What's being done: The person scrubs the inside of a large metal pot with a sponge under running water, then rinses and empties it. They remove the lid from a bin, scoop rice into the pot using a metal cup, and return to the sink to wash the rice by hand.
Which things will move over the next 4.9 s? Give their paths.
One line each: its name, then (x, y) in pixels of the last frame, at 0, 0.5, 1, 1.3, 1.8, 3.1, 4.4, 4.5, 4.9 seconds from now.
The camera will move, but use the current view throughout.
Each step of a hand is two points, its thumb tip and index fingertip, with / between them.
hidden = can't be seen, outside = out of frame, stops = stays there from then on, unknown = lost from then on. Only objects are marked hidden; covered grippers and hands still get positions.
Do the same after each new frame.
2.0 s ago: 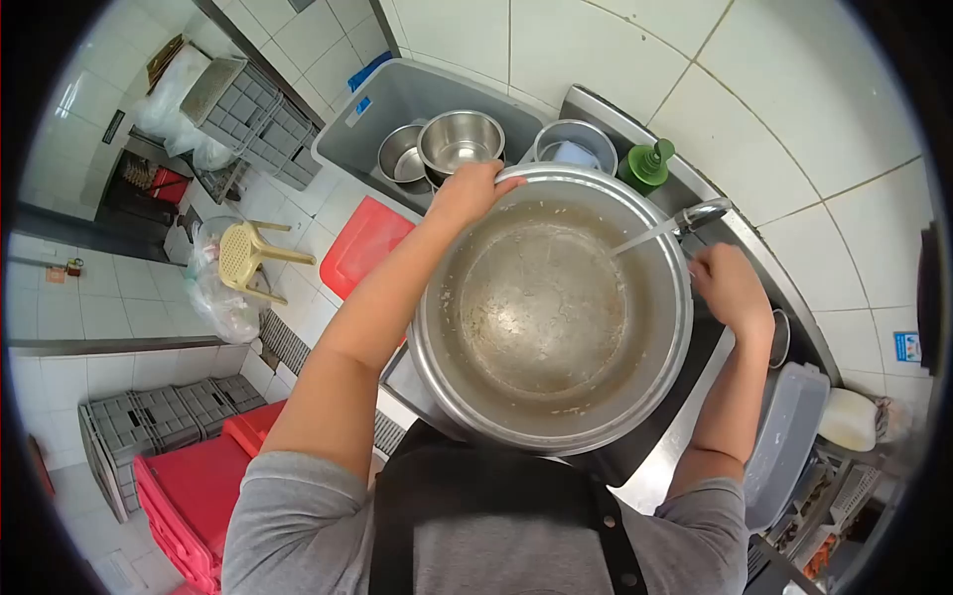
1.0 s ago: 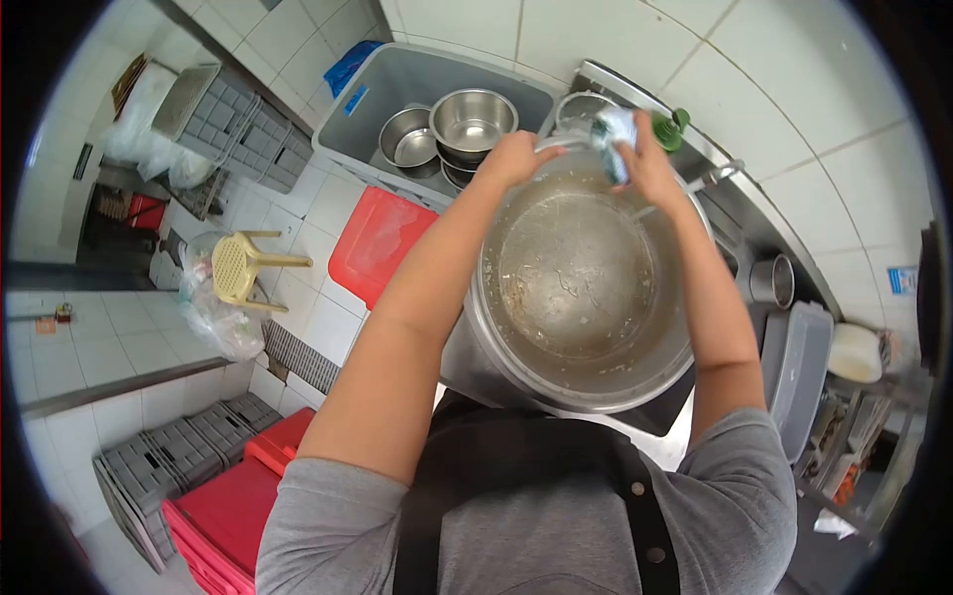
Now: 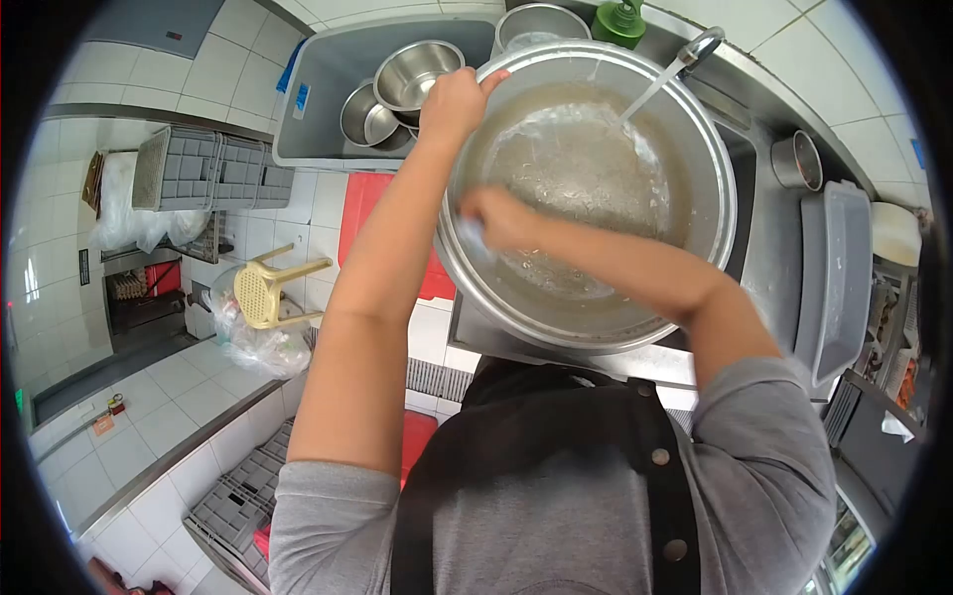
blue sponge: (472, 231) (488, 167) (600, 157) (527, 223) (577, 229) (647, 169) (637, 236) (644, 182) (550, 211)
right hand: (480, 225)/(476, 218) (488, 161)/(485, 155) (617, 167)/(610, 159) (548, 222)/(540, 218) (592, 235)/(575, 214) (653, 173)/(650, 170) (644, 245)/(644, 240) (644, 174)/(641, 171) (569, 215)/(556, 205)

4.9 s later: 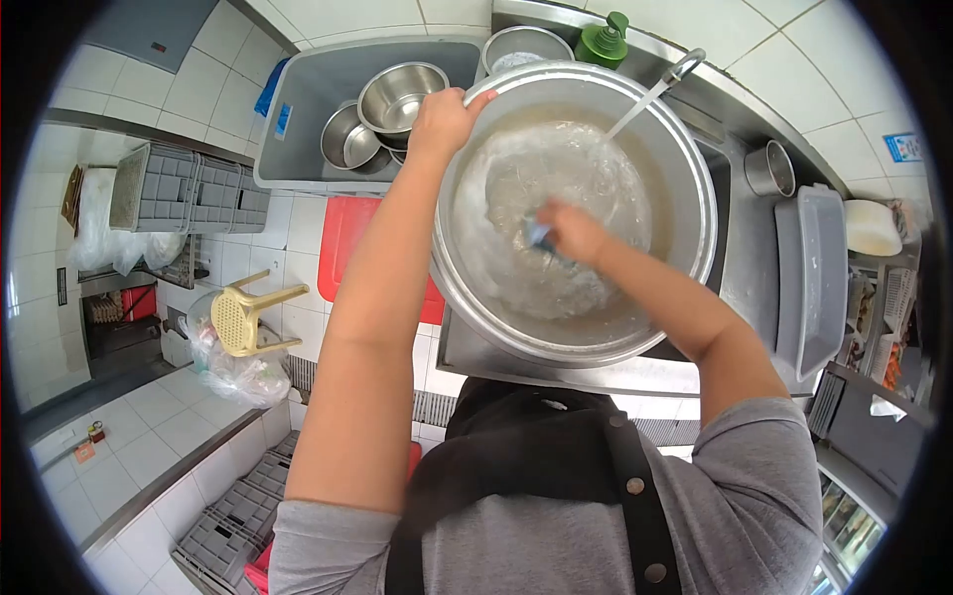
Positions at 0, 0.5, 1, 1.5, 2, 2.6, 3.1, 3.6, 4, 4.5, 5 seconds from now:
blue sponge: (536, 232) (581, 162) (511, 186) (499, 299) (576, 129) (650, 255) (545, 87) (641, 116) (673, 169) (453, 171) hidden
left hand: (498, 95)/(463, 105) (499, 93)/(463, 106) (497, 93)/(462, 107) (498, 95)/(462, 110) (497, 95)/(462, 112) (495, 94)/(461, 111) (478, 98)/(460, 127) (492, 108)/(458, 123) (488, 102)/(460, 122) (470, 82)/(464, 118) (498, 107)/(460, 127)
right hand: (555, 235)/(542, 226) (590, 167)/(585, 151) (529, 192)/(517, 179) (508, 300)/(500, 292) (584, 136)/(580, 126) (659, 287)/(651, 270) (549, 102)/(554, 68) (650, 137)/(661, 98) (685, 199)/(690, 151) (455, 181)/(477, 157) (629, 209)/(627, 198)

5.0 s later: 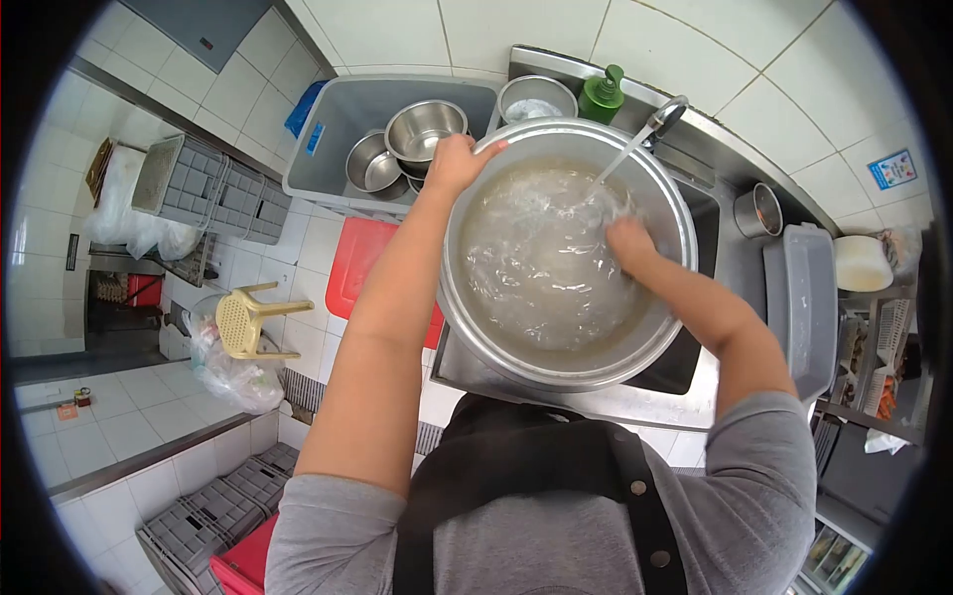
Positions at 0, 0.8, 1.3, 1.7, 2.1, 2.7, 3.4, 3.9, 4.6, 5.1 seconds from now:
large metal pot: (567, 253) (568, 256) (558, 252) (562, 255) (577, 260) (564, 280) (678, 256) (620, 281) (652, 254) (675, 266)
left hand: (506, 144)/(473, 160) (513, 153)/(477, 154) (503, 149)/(470, 156) (507, 150)/(471, 162) (605, 143)/(591, 153) (678, 138)/(674, 149) (611, 204)/(585, 215) (567, 189)/(566, 199) (563, 262)/(554, 256) (625, 254)/(609, 245)
right hand: (619, 244)/(618, 235) (568, 276)/(559, 268) (557, 103)/(537, 88) (669, 299)/(701, 271) (649, 293)/(659, 282) (598, 308)/(589, 305) (769, 290)/(786, 258) (714, 270)/(701, 269) (754, 274)/(755, 293) (726, 392)/(748, 396)

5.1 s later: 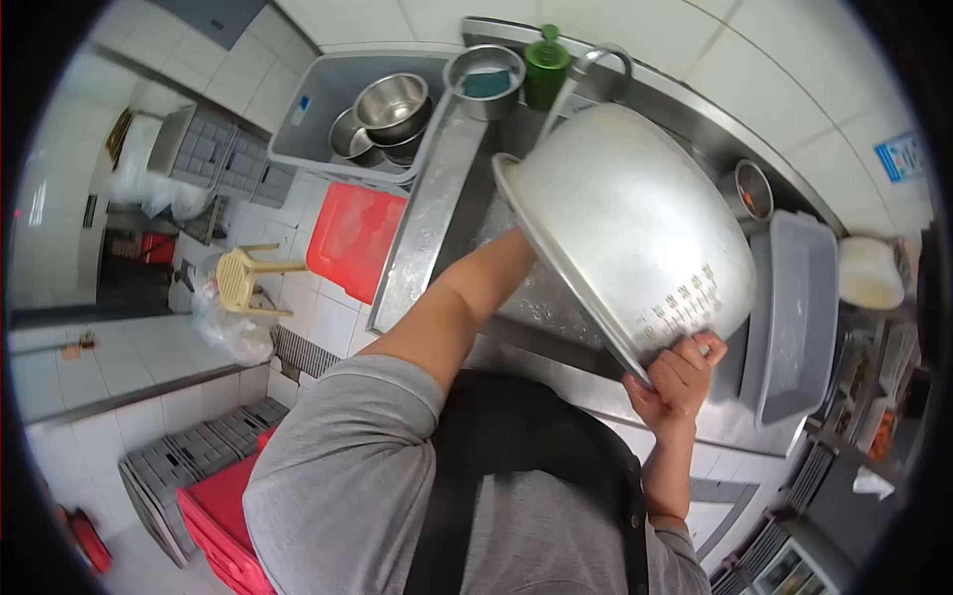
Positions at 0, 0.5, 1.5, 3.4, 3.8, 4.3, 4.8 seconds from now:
large metal pot: (625, 238) (625, 230) (331, 273) (344, 268) stops
left hand: (580, 224)/(570, 216) (532, 232)/(524, 215) (296, 325)/(295, 332) (387, 452)/(394, 456) (448, 512)/(456, 513) (451, 557)/(459, 553) (478, 551)/(488, 546)
right hand: (630, 375)/(658, 386) (691, 334)/(708, 343) (363, 231)/(384, 215) (595, 239)/(595, 221) (536, 228)/(532, 203) (334, 469)/(317, 475) (354, 486)/(363, 470)

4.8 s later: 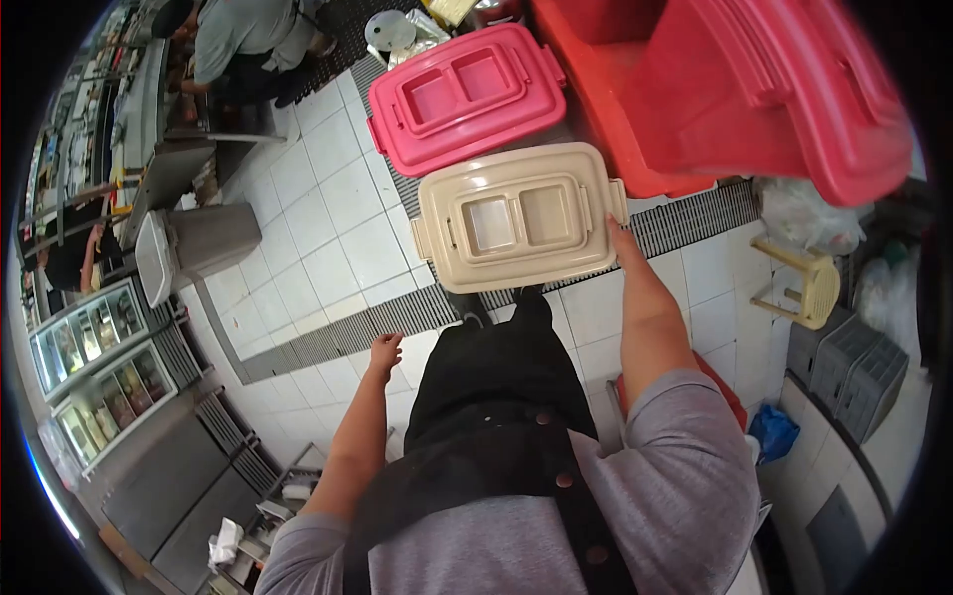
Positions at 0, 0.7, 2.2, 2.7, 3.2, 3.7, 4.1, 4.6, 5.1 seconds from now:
small metal cup: hidden hidden (524, 227) (524, 227) (524, 227) (522, 220) (512, 210) (502, 223) (652, 350)
left hand: (402, 331)/(400, 336) (441, 289)/(438, 290) (364, 261)/(394, 260) (383, 251)/(414, 253) (437, 234)/(399, 232) (439, 230)/(410, 206) (439, 232)/(408, 208) (442, 234)/(408, 211) (405, 252)/(375, 220)

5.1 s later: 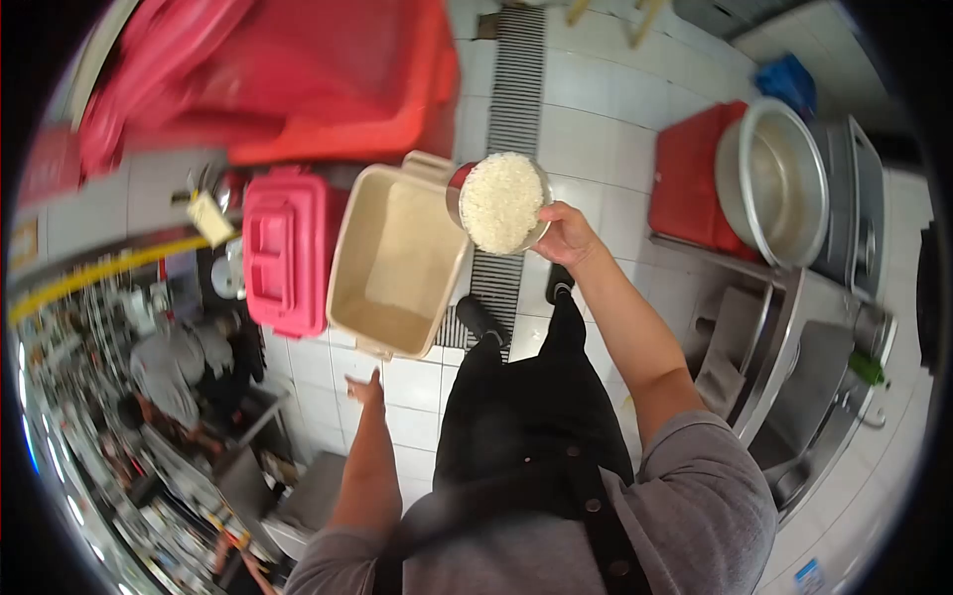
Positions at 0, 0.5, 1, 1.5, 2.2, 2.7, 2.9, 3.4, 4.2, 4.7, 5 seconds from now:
small metal cup: (499, 202) (813, 189) (855, 217) (407, 255) (407, 294) (449, 231) (637, 166) (828, 193) (804, 176) (400, 260) (409, 275)
left hand: (378, 369)/(341, 375) (426, 317)/(411, 312) (410, 345)/(392, 342) (376, 323)/(349, 343) (370, 327)/(349, 336) (364, 326)/(340, 350) (377, 330)/(343, 349) (402, 311)/(358, 310) (391, 359)/(364, 366) (365, 329)/(351, 338) (363, 327)/(349, 335)
right hand: (544, 213)/(507, 193) (826, 214)/(820, 208) (836, 215)/(864, 231) (424, 254)/(437, 230) (411, 277)/(408, 272) (483, 214)/(455, 204) (680, 171)/(640, 152) (820, 204)/(843, 198) (800, 192)/(792, 186) (409, 245)/(392, 225) (421, 272)/(406, 252)

